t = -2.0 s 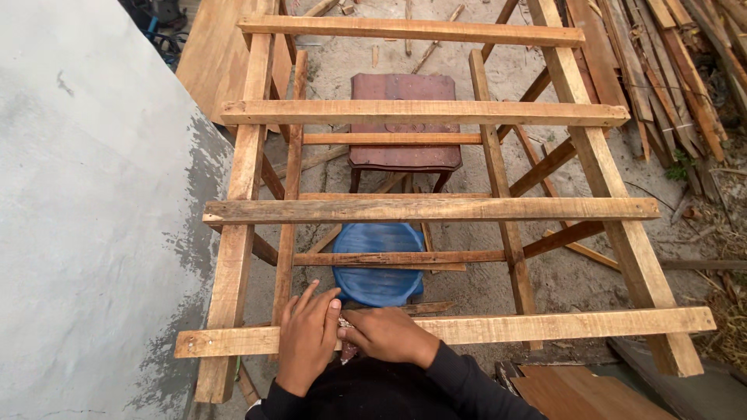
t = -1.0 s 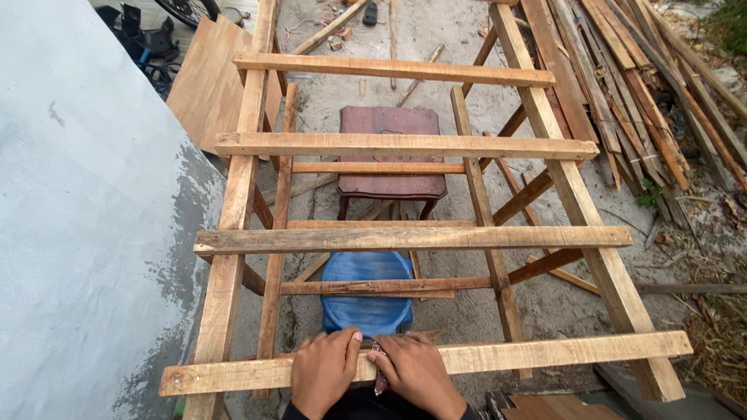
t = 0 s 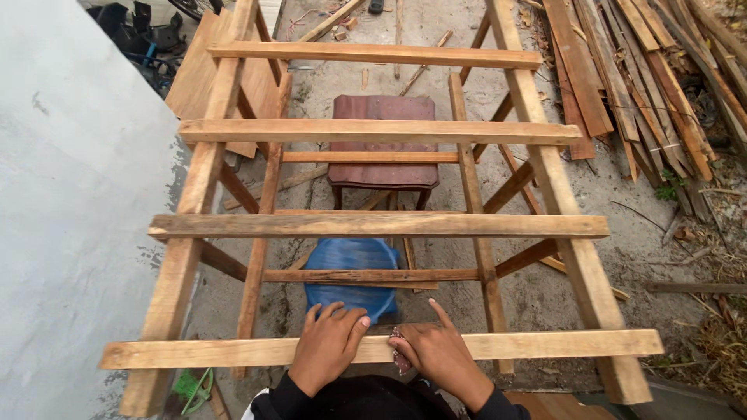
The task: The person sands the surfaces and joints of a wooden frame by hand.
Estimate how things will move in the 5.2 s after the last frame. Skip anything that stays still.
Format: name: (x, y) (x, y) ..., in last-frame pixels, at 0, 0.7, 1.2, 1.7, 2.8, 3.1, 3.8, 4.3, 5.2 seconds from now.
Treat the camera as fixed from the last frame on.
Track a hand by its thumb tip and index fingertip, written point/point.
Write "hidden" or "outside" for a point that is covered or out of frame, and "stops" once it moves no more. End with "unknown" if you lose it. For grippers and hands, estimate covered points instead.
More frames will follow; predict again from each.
small piece of dark red sandpaper: (399, 351) (461, 344) (462, 343) (470, 345) (570, 345) (562, 345) (598, 340) (626, 337) (619, 319)
left hand: (364, 320)/(362, 316) (461, 316)/(453, 313) (456, 310)/(448, 314) (459, 319)/(450, 326) (517, 314)/(499, 316) (522, 311)/(503, 313) (528, 317)/(510, 335) (604, 325)/(587, 312) (607, 314)/(584, 325)
right hand: (393, 344)/(406, 346) (460, 342)/(460, 327) (464, 336)/(467, 337) (470, 333)/(470, 330) (564, 332)/(563, 341) (557, 332)/(551, 335) (590, 327)/(583, 328) (624, 336)/(616, 319) (608, 317)/(595, 301)

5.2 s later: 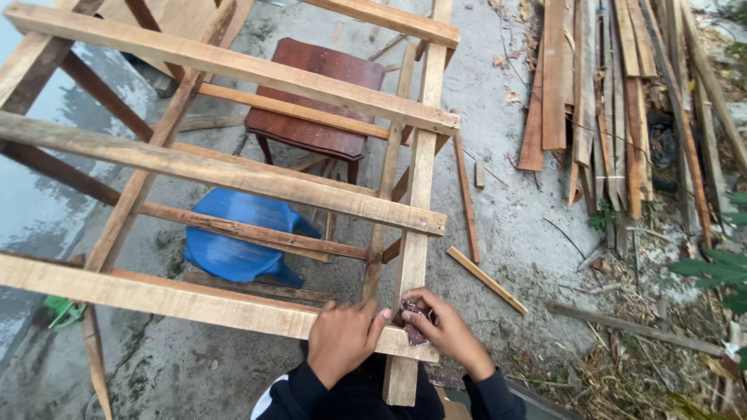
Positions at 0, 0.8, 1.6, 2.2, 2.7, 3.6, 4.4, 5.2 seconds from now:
small piece of dark red sandpaper: (416, 323) (414, 297) (404, 268) (405, 229) (383, 210) hidden (412, 199) (415, 152)
left hand: (386, 314)/(369, 320) (417, 300)/(407, 284) (413, 296)/(405, 286) (409, 283)/(399, 275) (400, 235)/(390, 234) (411, 232)/(400, 234) (414, 230)/(402, 240) (404, 215)/(384, 206)
right hand: (404, 318)/(403, 300) (410, 296)/(399, 282) (404, 277)/(394, 263) (410, 234)/(404, 226) (388, 219)/(359, 202) (386, 221)/(358, 206) (413, 195)/(394, 190) (416, 168)/(417, 166)

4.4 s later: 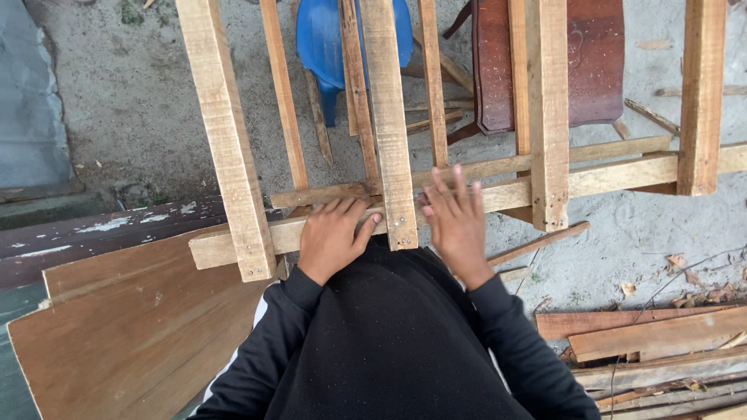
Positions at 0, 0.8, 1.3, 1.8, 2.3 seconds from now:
small piece of dark red sandpaper: (424, 202) (485, 185) (441, 195) (360, 212) (355, 207)
left hand: (377, 215)/(365, 206) (384, 195)/(390, 168) (346, 204)/(349, 197) (303, 214)/(306, 207) (312, 227)/(312, 217)
right hand: (427, 201)/(430, 177) (465, 193)/(469, 194) (443, 199)/(447, 190) (363, 226)/(365, 220) (358, 221)/(364, 226)

